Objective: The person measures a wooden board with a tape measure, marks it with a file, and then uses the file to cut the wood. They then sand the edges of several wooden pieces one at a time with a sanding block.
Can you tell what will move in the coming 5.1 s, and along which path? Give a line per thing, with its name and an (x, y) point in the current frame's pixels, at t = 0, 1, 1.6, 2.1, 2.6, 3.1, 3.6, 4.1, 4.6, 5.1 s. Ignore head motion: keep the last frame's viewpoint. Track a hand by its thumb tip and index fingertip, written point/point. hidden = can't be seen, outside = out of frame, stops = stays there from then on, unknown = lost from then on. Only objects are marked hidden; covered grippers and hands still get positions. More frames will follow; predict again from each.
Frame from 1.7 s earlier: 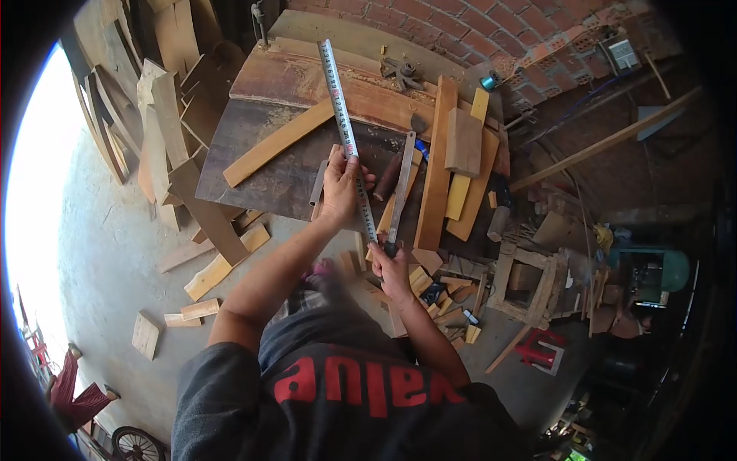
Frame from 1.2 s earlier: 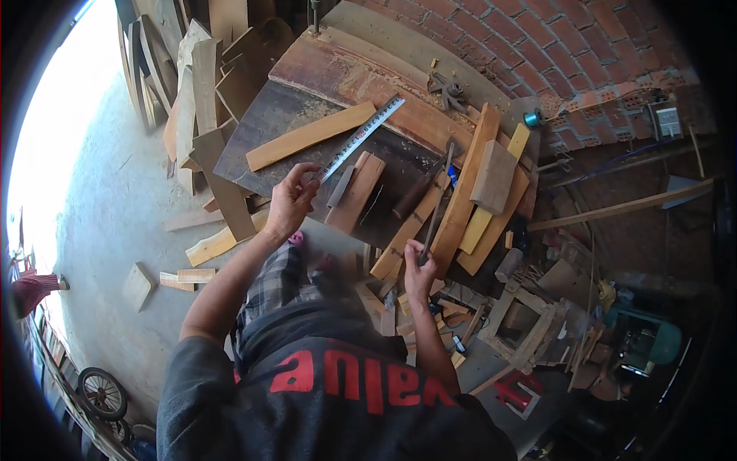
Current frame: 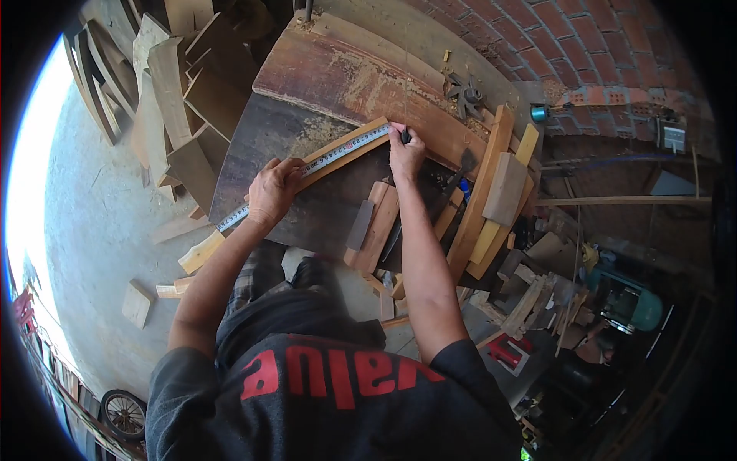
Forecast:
white measuring tape strip: (309, 168) (298, 173) (290, 179) (290, 178) (290, 179) (291, 179) (290, 180) (292, 179) (299, 175) (305, 170)
thin metal file blade with black handle: (407, 135) (403, 130) (404, 128) (404, 128) (406, 127) (404, 76) (406, 76) (409, 81) (406, 79) (407, 129)
left hand: (299, 173)/(300, 166) (252, 196)/(251, 188) (241, 211)/(240, 206) (243, 210)/(241, 206) (244, 209)/(242, 207) (244, 209)/(242, 207) (244, 210)/(242, 207) (244, 211)/(241, 207) (299, 178)/(294, 167) (312, 158)/(306, 157)

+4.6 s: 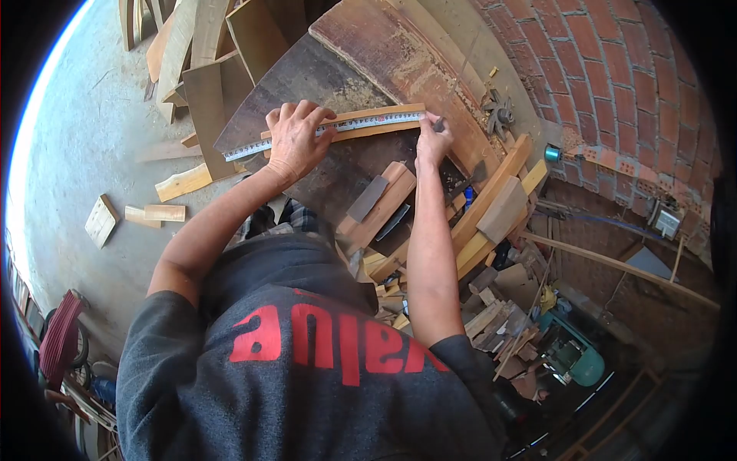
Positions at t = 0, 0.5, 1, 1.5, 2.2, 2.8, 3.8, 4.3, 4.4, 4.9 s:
thin metal file blade with black handle: (458, 78) (441, 123) (440, 125) (446, 123) (444, 143) (351, 158) (317, 168) (318, 171) (318, 171) (321, 147)
light yellow wooden board: (344, 124) (347, 125) (349, 125) (351, 125) (341, 170) (313, 165) stops
left hand: (330, 131)/(329, 118) (345, 117)/(338, 113) (343, 117)/(339, 112) (347, 119)/(341, 115) (324, 163)/(324, 157) (311, 160)/(313, 154) (312, 159)/(309, 148) stops
right hand: (424, 112)/(425, 115) (425, 112)/(425, 114) (425, 116)/(426, 117) (404, 155)/(393, 148) (404, 180)/(397, 171) (334, 217)/(339, 216) (307, 214)/(313, 218) (307, 212)/(314, 218) (307, 215)/(314, 220) (310, 199)/(318, 206)

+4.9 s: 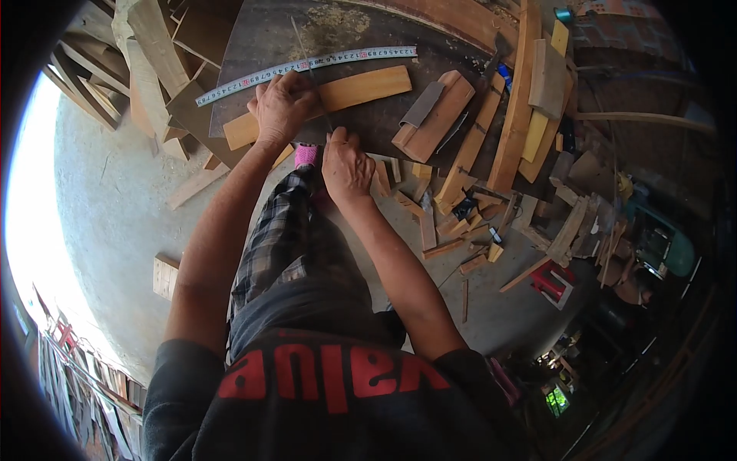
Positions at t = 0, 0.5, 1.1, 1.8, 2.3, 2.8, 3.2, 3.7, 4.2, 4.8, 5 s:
thin metal file blade with black handle: (313, 83) (315, 82) (323, 100) (316, 84) (321, 91) (315, 75) (316, 83) (315, 80) (319, 81) (312, 66) (318, 86)
left hand: (311, 99)/(304, 88) (317, 109)/(301, 89) (317, 115)/(303, 87) (317, 114)/(303, 87) (316, 114)/(302, 89) stops
right hand: (329, 140)/(341, 144) (329, 141)/(341, 145) (334, 159)/(346, 163) (330, 146)/(341, 150) (331, 148)/(342, 152) (325, 138)/(337, 141) (330, 140)/(340, 143) (331, 139)/(342, 144) (327, 136)/(338, 141) (326, 133)/(337, 138) (328, 140)/(338, 145)

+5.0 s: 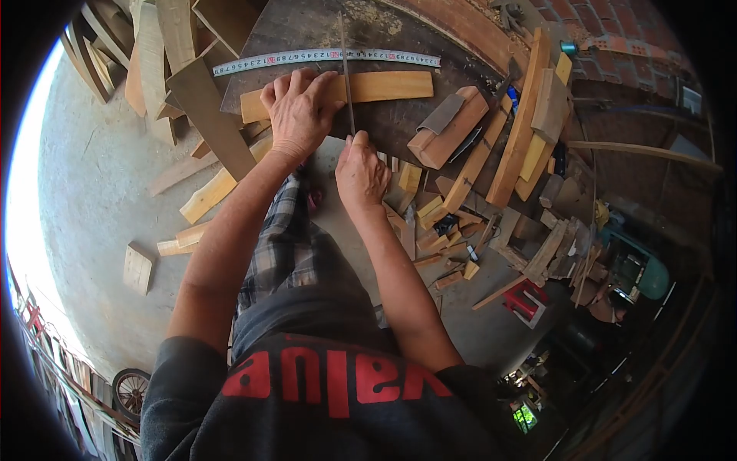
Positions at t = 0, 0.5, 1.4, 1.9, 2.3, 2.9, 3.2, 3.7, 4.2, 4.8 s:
white measuring tape strip: (326, 54) (326, 54) (326, 54) (326, 54) (330, 59) (319, 93) stops
thin metal file blade with black handle: (347, 78) (344, 63) (346, 72) (434, 124) (502, 71) (469, 31) (444, 26) (428, 33) (420, 38) (420, 34)
left hand: (338, 102)/(332, 72) (337, 103)/(332, 73) (338, 103)/(332, 74) (331, 87)/(326, 62) (342, 52)/(341, 41) (330, 84)/(328, 79) (325, 87)/(324, 81) (328, 83)/(327, 79) (329, 78)/(331, 74) (324, 85)/(327, 80)
right hand: (347, 135)/(357, 142) (348, 126)/(358, 133) (350, 135)/(360, 141) (421, 199)/(421, 205) (479, 147)/(473, 152) (455, 80)/(451, 77) (439, 74)/(439, 74) (429, 84)/(433, 87) (433, 89)/(437, 95) (426, 90)/(425, 84)

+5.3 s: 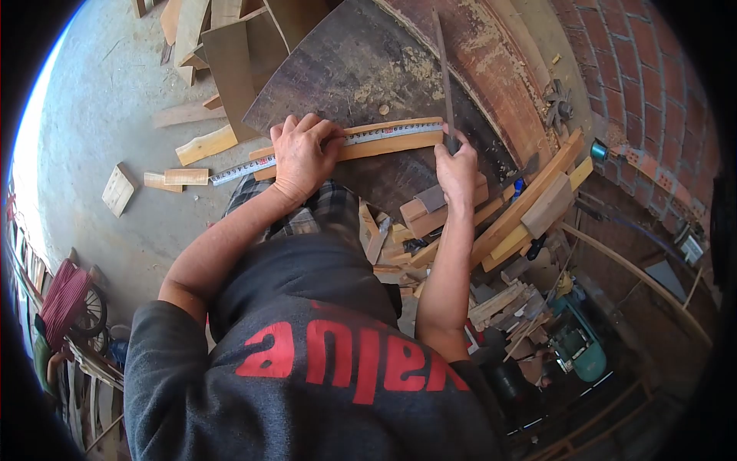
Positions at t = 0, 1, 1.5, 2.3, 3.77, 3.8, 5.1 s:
white measuring tape strip: (329, 143) (330, 142) (331, 140) (243, 169) (242, 164) (242, 164) (336, 119)
thin metal file blade with black handle: (444, 81) (443, 84) (443, 86) (301, 119) hidden hidden (405, 123)
light yellow wooden board: (349, 143) (349, 141) (350, 141) (342, 147) (340, 145) (341, 145) (375, 156)
left hand: (336, 140)/(337, 135) (342, 139)/(342, 134) (347, 137)/(346, 131) (244, 166)/(241, 162) (245, 160)/(240, 161) (244, 160)/(240, 160) (369, 158)/(372, 151)
right hand: (439, 143)/(445, 130) (437, 149)/(446, 132) (438, 150)/(445, 133) (350, 177)/(352, 143) unknown

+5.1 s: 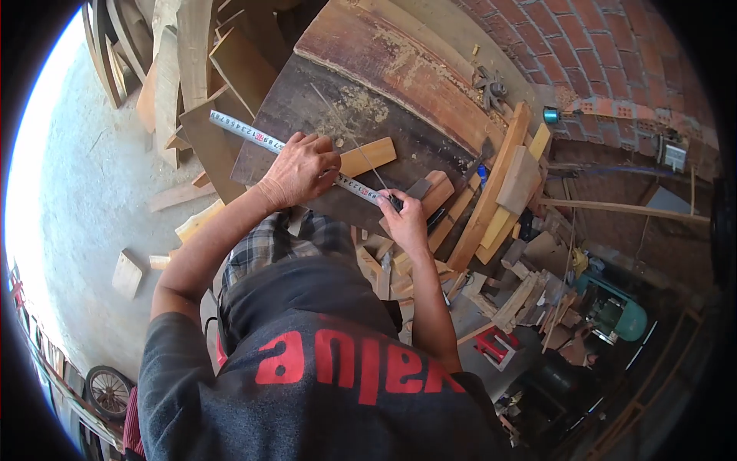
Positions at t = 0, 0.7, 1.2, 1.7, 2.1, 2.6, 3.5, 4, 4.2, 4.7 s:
white measuring tape strip: (302, 157) (479, 146) stops
thin metal file blade with black handle: (356, 145) (476, 207) (458, 166) (455, 166) (529, 242) (536, 209) (291, 118) (257, 126) (261, 127) (294, 97)
light yellow wooden board: (336, 169) (336, 169) (342, 178) (325, 169) (308, 156) (299, 157) (260, 136) stops
reddish wooden sanding block with gray sandpaper: (425, 199) (425, 199) (423, 207) (427, 209) (520, 239) (534, 209) (520, 216) hidden hidden hidden
right hand: (381, 195)/(381, 193) (474, 204)/(472, 207) (419, 193)/(446, 209) (422, 205)/(448, 211) (516, 233)/(530, 237) (531, 202)/(539, 206) (338, 158)/(343, 155) (307, 155)/(315, 153) (309, 157)/(315, 152) (333, 147)/(337, 143)

